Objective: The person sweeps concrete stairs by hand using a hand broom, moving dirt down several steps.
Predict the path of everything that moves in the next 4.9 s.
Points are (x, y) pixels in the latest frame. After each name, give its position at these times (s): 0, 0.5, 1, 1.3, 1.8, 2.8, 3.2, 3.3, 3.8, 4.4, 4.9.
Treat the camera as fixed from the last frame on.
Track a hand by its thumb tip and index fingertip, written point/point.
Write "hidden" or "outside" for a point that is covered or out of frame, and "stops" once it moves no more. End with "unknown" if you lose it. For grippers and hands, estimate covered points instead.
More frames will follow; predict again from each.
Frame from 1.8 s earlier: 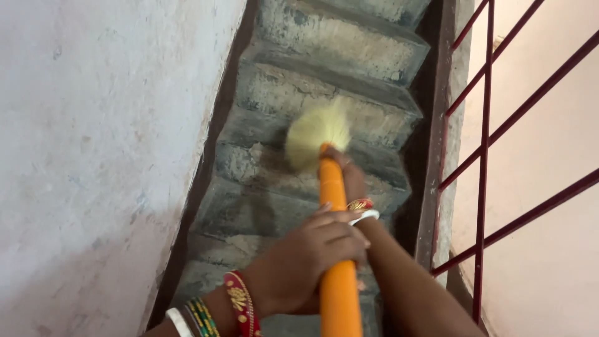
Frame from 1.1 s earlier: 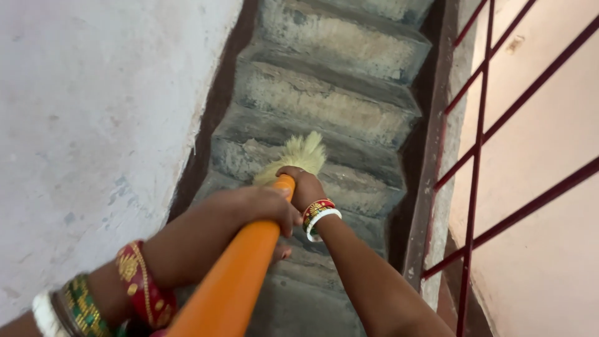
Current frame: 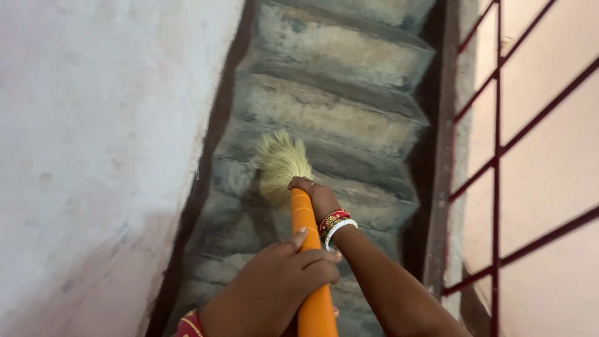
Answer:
broom with orange handle and yellow bristles: (299, 197) (273, 195) (277, 187) (227, 192) (224, 189) (204, 176) (187, 164) (192, 167) (208, 174) (272, 185) (268, 177)
left hand: (333, 310)/(333, 280) (260, 256)/(281, 209) (277, 225)/(286, 199) (215, 212)/(228, 203) (218, 229)/(224, 210) (196, 217)/(206, 192) (182, 214)/(192, 178) (184, 214)/(194, 179) (207, 231)/(214, 194) (274, 231)/(276, 203) (255, 214)/(258, 169)
right hand: (300, 196)/(288, 188) (273, 197)/(268, 187) (276, 195)/(271, 185) (227, 195)/(223, 185) (225, 192)/(219, 182) (206, 177)/(199, 171) (191, 167)/(182, 162) (196, 169)/(190, 164) (214, 180)/(207, 170) (272, 190)/(268, 179) (266, 184)/(267, 174)

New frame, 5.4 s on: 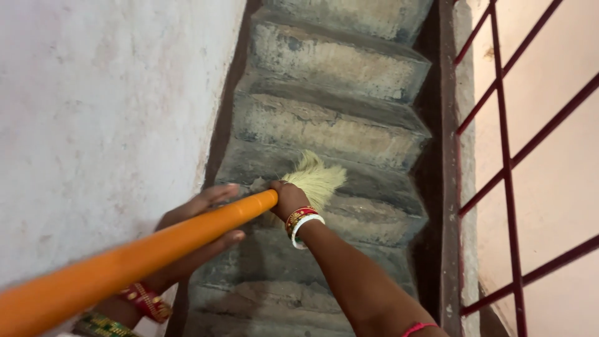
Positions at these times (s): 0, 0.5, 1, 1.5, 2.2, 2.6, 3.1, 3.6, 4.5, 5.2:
broom with orange handle and yellow bristles: (270, 198) (305, 198) (304, 195) (319, 214) (321, 223) (298, 224) (290, 226) (362, 230) (362, 235) (410, 257)
left hand: (241, 233)/(234, 185) (271, 231)/(276, 195) (263, 214)/(273, 196) (314, 254)/(314, 228) (317, 260)/(315, 233) (288, 265)/(291, 231) (275, 283)/(277, 276) (371, 272)/(363, 254) (381, 273)/(365, 239) (461, 329)/(423, 277)
right hand: (269, 203)/(270, 191) (301, 203)/(302, 191) (300, 199)/(302, 189) (314, 218)/(313, 207) (320, 226)/(317, 213) (299, 222)/(296, 214) (288, 227)/(284, 216) (360, 233)/(357, 216) (355, 224)/(350, 230) (403, 247)/(397, 249)

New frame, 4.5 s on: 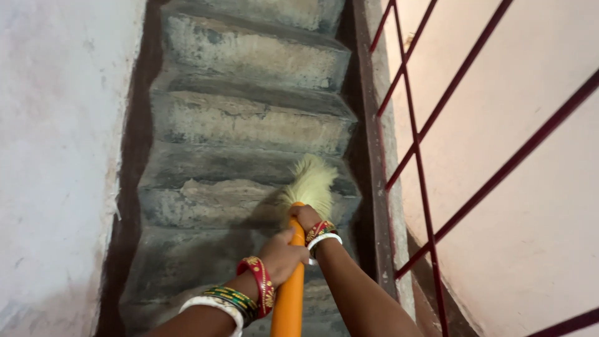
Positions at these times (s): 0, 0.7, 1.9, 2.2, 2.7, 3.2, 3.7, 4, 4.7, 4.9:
broom with orange handle and yellow bristles: (296, 221) (341, 235) (339, 229) (281, 216) (313, 206) (262, 216) (344, 231) (278, 222) (288, 226) (272, 228)
left hand: (308, 254)/(295, 225) (373, 291)/(346, 251) (361, 280)/(337, 249) (306, 268)/(289, 244) (354, 266)/(323, 231) (270, 286)/(255, 247) (345, 290)/(334, 250) (286, 293)/(270, 253) (312, 287)/(289, 250) (295, 289)/(272, 253)
right hand: (292, 211)/(289, 218) (341, 227)/(336, 229) (332, 225)/(331, 226) (278, 212)/(274, 218) (318, 206)/(305, 209) (256, 214)/(251, 219) (338, 225)/(333, 227) (271, 219)/(267, 224) (284, 223)/(280, 222) (269, 226)/(265, 226)

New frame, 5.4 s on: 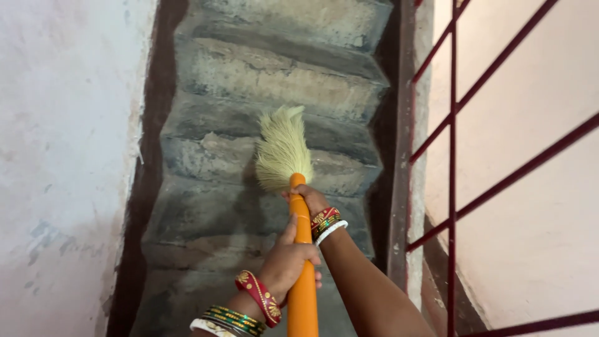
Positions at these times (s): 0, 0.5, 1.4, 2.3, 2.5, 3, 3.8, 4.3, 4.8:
broom with orange handle and yellow bristles: (298, 190) (307, 199) (321, 187) (275, 185) (232, 187) (262, 186) (232, 188) (218, 191) (202, 191)
left hand: (315, 254)/(295, 215) (320, 269)/(304, 225) (328, 251)/(313, 210) (261, 234)/(256, 192) (222, 246)/(212, 204) (257, 231)/(249, 203) (229, 234)/(222, 206) (211, 240)/(203, 207) (202, 241)/(184, 210)
right hand: (294, 189)/(288, 190) (299, 196)/(294, 197) (315, 186)/(311, 186) (264, 187)/(270, 184) (219, 191)/(230, 184) (253, 191)/(256, 188) (225, 194)/(227, 190) (210, 198)/(215, 192) (194, 197)/(196, 195)

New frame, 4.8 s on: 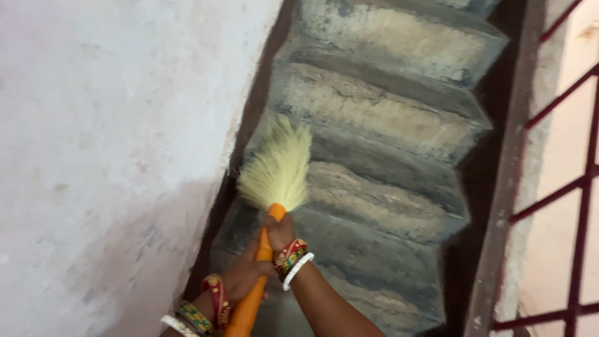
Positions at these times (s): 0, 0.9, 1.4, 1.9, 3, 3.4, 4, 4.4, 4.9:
broom with orange handle and yellow bristles: (276, 214) (304, 249) (356, 319) (304, 331) outside outside outside outside outside
left hand: (272, 270)/(258, 231) (292, 316)/(284, 267) outside/(336, 327) outside outside outside outside outside outside
right hand: (267, 217)/(268, 214) (291, 251)/(295, 244) (343, 320)/(342, 317) (288, 333)/(295, 327) outside outside outside outside/(271, 336) outside

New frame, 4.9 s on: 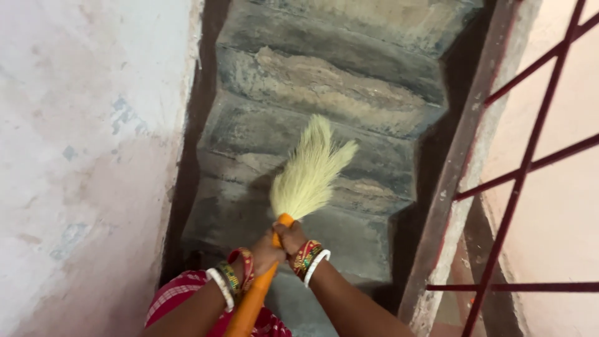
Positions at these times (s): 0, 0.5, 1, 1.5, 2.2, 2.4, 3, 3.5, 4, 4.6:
broom with orange handle and yellow bristles: (285, 222) (251, 229) (283, 219) (235, 221) (272, 218) (241, 217) (292, 220) (250, 212) (272, 209) (254, 206)
left hand: (285, 257)/(287, 233) (248, 271)/(247, 248) (282, 256)/(284, 231) (239, 258)/(238, 239) (268, 258)/(266, 227) (242, 255)/(238, 229) (291, 257)/(286, 224) (253, 249)/(244, 226) (271, 245)/(265, 216) (256, 240)/(252, 215)
right hand: (275, 222)/(278, 223) (242, 235)/(242, 234) (275, 222)/(279, 224) (225, 226)/(225, 227) (262, 223)/(261, 226) (233, 223)/(240, 220) (284, 221)/(287, 221) (242, 219)/(248, 216) (264, 213)/(266, 212) (243, 210)/(250, 210)

